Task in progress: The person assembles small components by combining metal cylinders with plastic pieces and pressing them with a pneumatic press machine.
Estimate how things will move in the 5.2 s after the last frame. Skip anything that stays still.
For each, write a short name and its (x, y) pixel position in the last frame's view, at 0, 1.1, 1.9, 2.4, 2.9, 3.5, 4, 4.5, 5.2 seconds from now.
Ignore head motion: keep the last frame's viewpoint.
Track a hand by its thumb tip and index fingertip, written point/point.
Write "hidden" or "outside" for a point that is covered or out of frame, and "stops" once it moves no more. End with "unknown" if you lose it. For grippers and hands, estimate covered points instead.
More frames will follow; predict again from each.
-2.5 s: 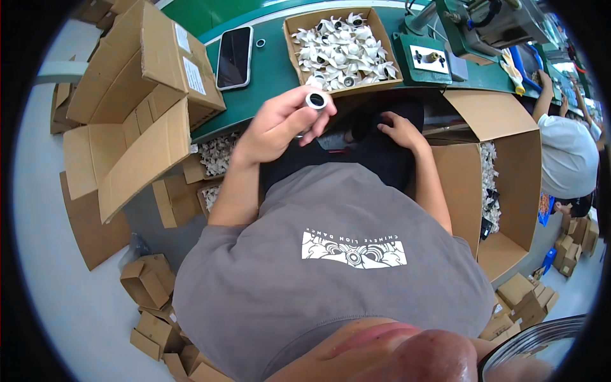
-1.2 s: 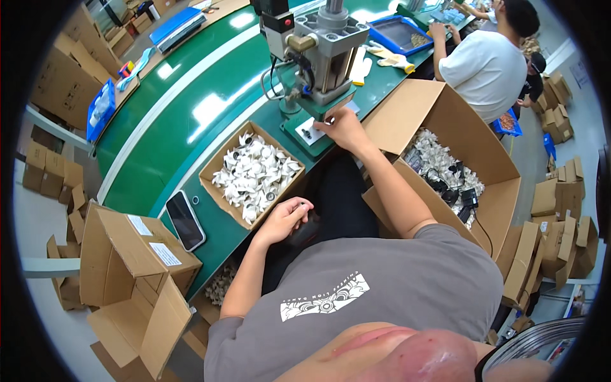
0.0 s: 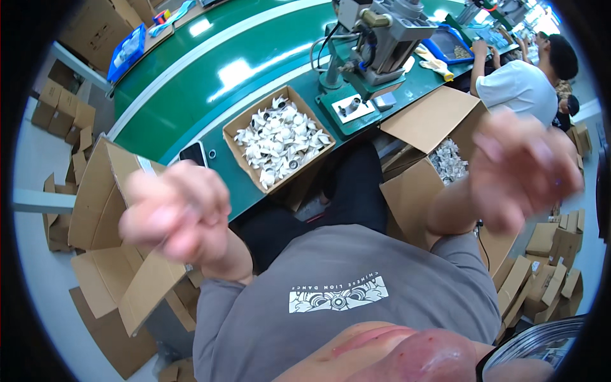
stack of metal rings: hidden (126, 318) (126, 272) (124, 278) (149, 284) (163, 244) (320, 219) (312, 214) (134, 304)
left hand: (184, 263)/(176, 221) outside/(155, 376) (127, 358)/(139, 317) (104, 341)/(124, 300) (138, 362)/(166, 306) (136, 332)/(160, 300) (324, 203)/(332, 202) (318, 201)/(327, 192) outside/(127, 355)
right hand: (501, 217)/(557, 143) (554, 294)/(579, 259) (527, 212)/(506, 153) (482, 106)/(445, 86) (444, 94)/(424, 82) (383, 152)/(377, 143) (348, 195)/(334, 182) (325, 204)/(317, 198) unknown

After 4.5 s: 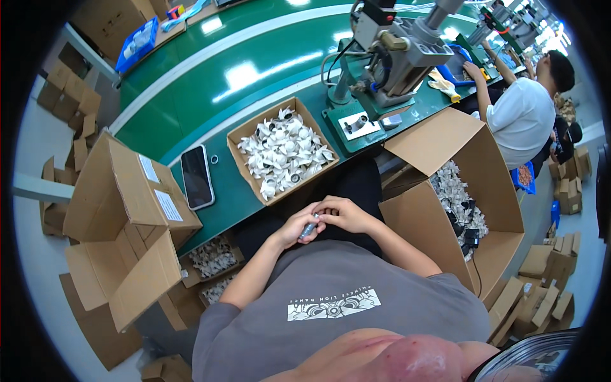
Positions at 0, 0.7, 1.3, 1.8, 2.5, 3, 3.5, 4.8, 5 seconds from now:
stack of metal rings: (309, 227) (132, 311) (117, 319) (126, 291) (319, 235) (313, 222) (312, 223) (311, 222) (315, 218)
white plastic fan blade: hidden hidden hidden hidden hidden hidden hidden (461, 188) (480, 181)
left hand: (316, 215)/(327, 207) outside/(125, 364) outside/(118, 358) (115, 349)/(124, 290) (324, 224)/(329, 211) (317, 211)/(330, 204) (317, 209)/(328, 213) (315, 212)/(314, 219) (315, 212)/(315, 219)

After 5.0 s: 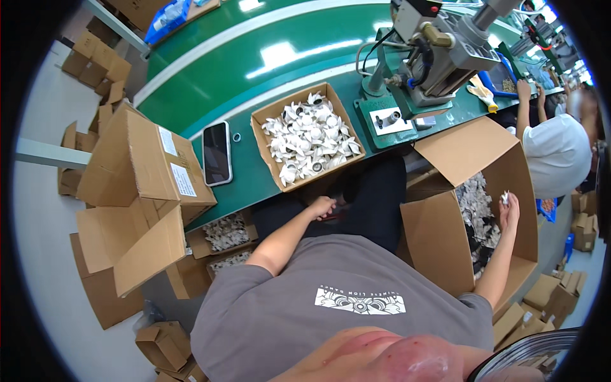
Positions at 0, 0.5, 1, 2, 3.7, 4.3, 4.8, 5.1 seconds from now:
white plastic fan blade: (505, 198) (428, 125) (399, 119) (404, 117) hidden hidden hidden hidden
right hand: (509, 194)/(508, 193) (434, 114)/(435, 104) (404, 106)/(405, 103) (417, 121)/(417, 117) (395, 124)/(405, 116) (497, 133)/(496, 132) (445, 197)/(449, 194) (446, 191)/(446, 193)

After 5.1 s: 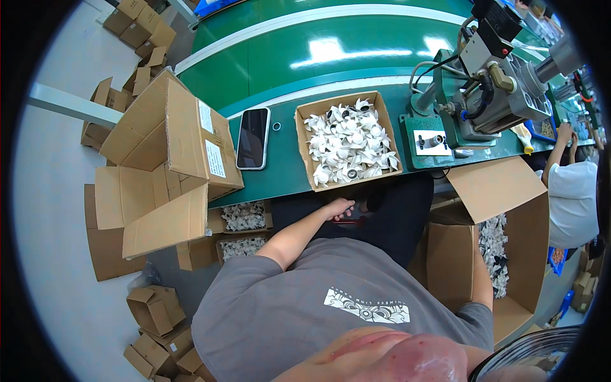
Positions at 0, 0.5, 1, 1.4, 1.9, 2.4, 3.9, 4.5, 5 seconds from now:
stack of metal rings: (349, 211) (347, 210) hidden hidden hidden hidden hidden (358, 223) (361, 212)
white plastic fan blade: hidden hidden (530, 205) (453, 142) (440, 141) (449, 140) (434, 162) hidden hidden
left hand: (354, 201)/(352, 210) (356, 201)/(354, 210) (359, 203)/(358, 210) (359, 202)/(358, 209) (362, 203)/(360, 210) (358, 203)/(356, 210) (360, 200)/(357, 207) (365, 217)/(369, 227) (370, 207)/(372, 216)
right hand: (465, 221)/(465, 223) (474, 221)/(474, 217) (528, 207)/(532, 202) (447, 148)/(456, 140) (439, 144)/(441, 133) (469, 156)/(468, 142) (420, 158)/(440, 149) (377, 212)/(376, 204) (427, 176)/(431, 169)

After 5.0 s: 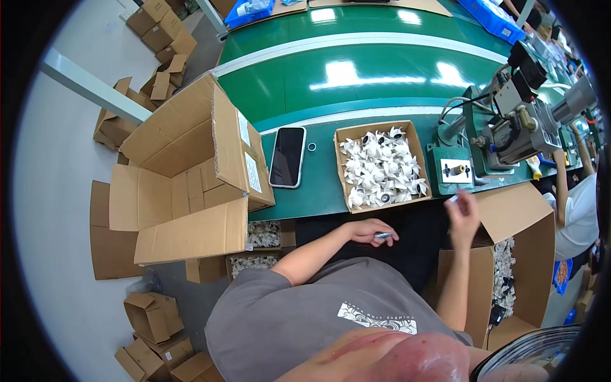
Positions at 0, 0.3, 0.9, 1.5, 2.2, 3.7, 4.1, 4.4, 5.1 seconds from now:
stack of metal rings: (384, 235) (362, 232) hidden hidden (348, 230) hidden hidden hidden hidden
metal ring: (453, 200) (461, 168) (463, 171) (461, 169) (461, 169) (461, 169) hidden hidden hidden
white plastic fan blade: hidden hidden hidden hidden hidden (474, 174) (466, 168) stops
left hand: (392, 230)/(393, 239) (373, 227)/(373, 233) (371, 227)/(369, 232) (368, 226)/(367, 230) (356, 231)/(357, 231) (369, 219)/(370, 222) stops
right hand: (450, 202)/(454, 195) (457, 168)/(464, 172) (464, 170)/(469, 168) (474, 260)/(481, 254) (473, 253)/(475, 249) (484, 171)/(484, 169) (473, 166)/(468, 161) (471, 165)/(468, 160) (481, 177)/(480, 170)

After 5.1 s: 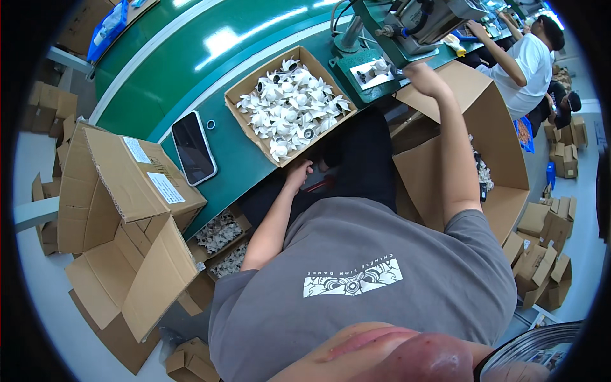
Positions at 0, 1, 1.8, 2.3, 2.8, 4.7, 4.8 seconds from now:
stack of metal rings: hidden hidden (337, 176) (322, 178) (309, 174) (287, 177) (297, 171)
metal ring: hidden hidden hidden (334, 167) (388, 69) (371, 69) (371, 69)
left hand: (310, 162)/(312, 164) (310, 164)/(312, 164) (344, 166)/(352, 164) (328, 167)/(338, 162) (313, 163)/(319, 165) (307, 160)/(309, 163) (303, 161)/(305, 164)
right hand: (403, 71)/(399, 66) (333, 89)/(334, 66) (350, 170)/(344, 162) (337, 172)/(331, 165) (386, 75)/(387, 69) (453, 127)/(453, 125) (447, 137)/(446, 132)

